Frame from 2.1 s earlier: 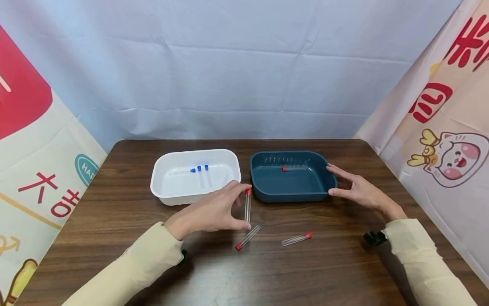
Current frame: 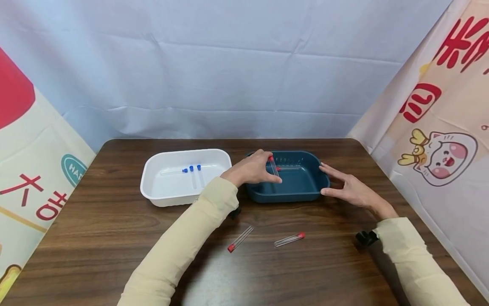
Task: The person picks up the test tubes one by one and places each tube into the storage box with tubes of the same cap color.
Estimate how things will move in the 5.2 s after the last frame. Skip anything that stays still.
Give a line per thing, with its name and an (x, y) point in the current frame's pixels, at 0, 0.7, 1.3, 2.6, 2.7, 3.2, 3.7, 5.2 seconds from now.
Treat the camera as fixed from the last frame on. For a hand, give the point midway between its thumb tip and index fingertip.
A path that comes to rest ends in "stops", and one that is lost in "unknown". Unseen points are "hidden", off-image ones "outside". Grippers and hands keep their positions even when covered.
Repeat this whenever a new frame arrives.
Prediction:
red-capped test tube: (274, 167) (272, 170) (269, 176) stops
left hand: (282, 168) (281, 170) (280, 167) (265, 170) (263, 172) (254, 183) (246, 199) (249, 231)

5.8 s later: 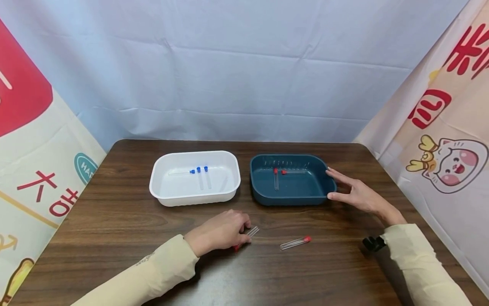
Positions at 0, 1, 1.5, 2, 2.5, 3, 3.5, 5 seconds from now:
red-capped test tube: (248, 237) (246, 234) (246, 232) (246, 230) (246, 230) (246, 231) (246, 231) (272, 204)
left hand: (255, 235) (253, 231) (253, 225) (256, 227) (255, 231) (255, 231) (256, 232) (282, 203)

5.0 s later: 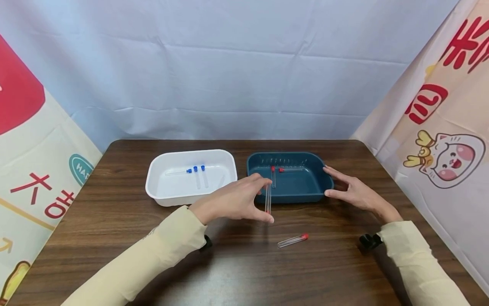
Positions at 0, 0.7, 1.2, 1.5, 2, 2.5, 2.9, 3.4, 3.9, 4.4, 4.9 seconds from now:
red-capped test tube: (268, 202) (279, 182) (283, 175) (284, 175) (283, 175) (281, 175) (280, 175) (278, 179) stops
left hand: (279, 201) (290, 181) (293, 176) (293, 174) (292, 173) (290, 174) (290, 173) (288, 167) (279, 169) (274, 184) (280, 208)

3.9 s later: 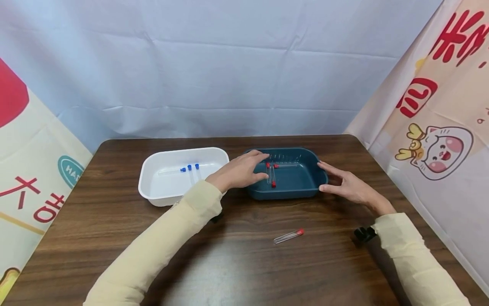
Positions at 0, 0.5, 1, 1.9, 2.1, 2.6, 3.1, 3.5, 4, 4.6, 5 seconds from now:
left hand: (274, 166) (270, 181) (276, 205) (286, 230) (288, 231) (294, 233) (292, 236) (286, 236) (285, 239) (286, 237) (290, 230)

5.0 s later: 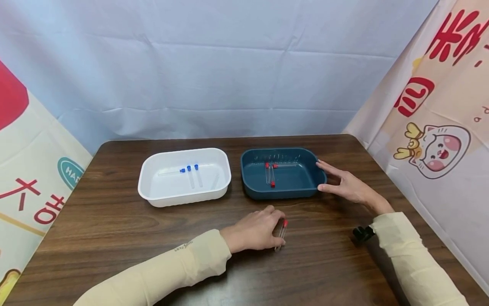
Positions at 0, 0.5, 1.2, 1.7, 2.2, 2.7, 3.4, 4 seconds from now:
red-capped test tube: (281, 235) (280, 236) (281, 236) (281, 237) (281, 238) (284, 225) (281, 184) (263, 166)
left hand: (290, 230) (291, 235) (289, 236) (290, 237) (290, 239) (292, 225) (290, 184) (272, 166)

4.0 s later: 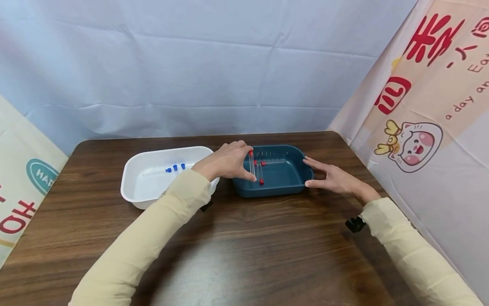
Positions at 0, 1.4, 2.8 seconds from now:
red-capped test tube: (252, 164) (251, 169) (250, 174)
left hand: (261, 164) (259, 168) (239, 159)

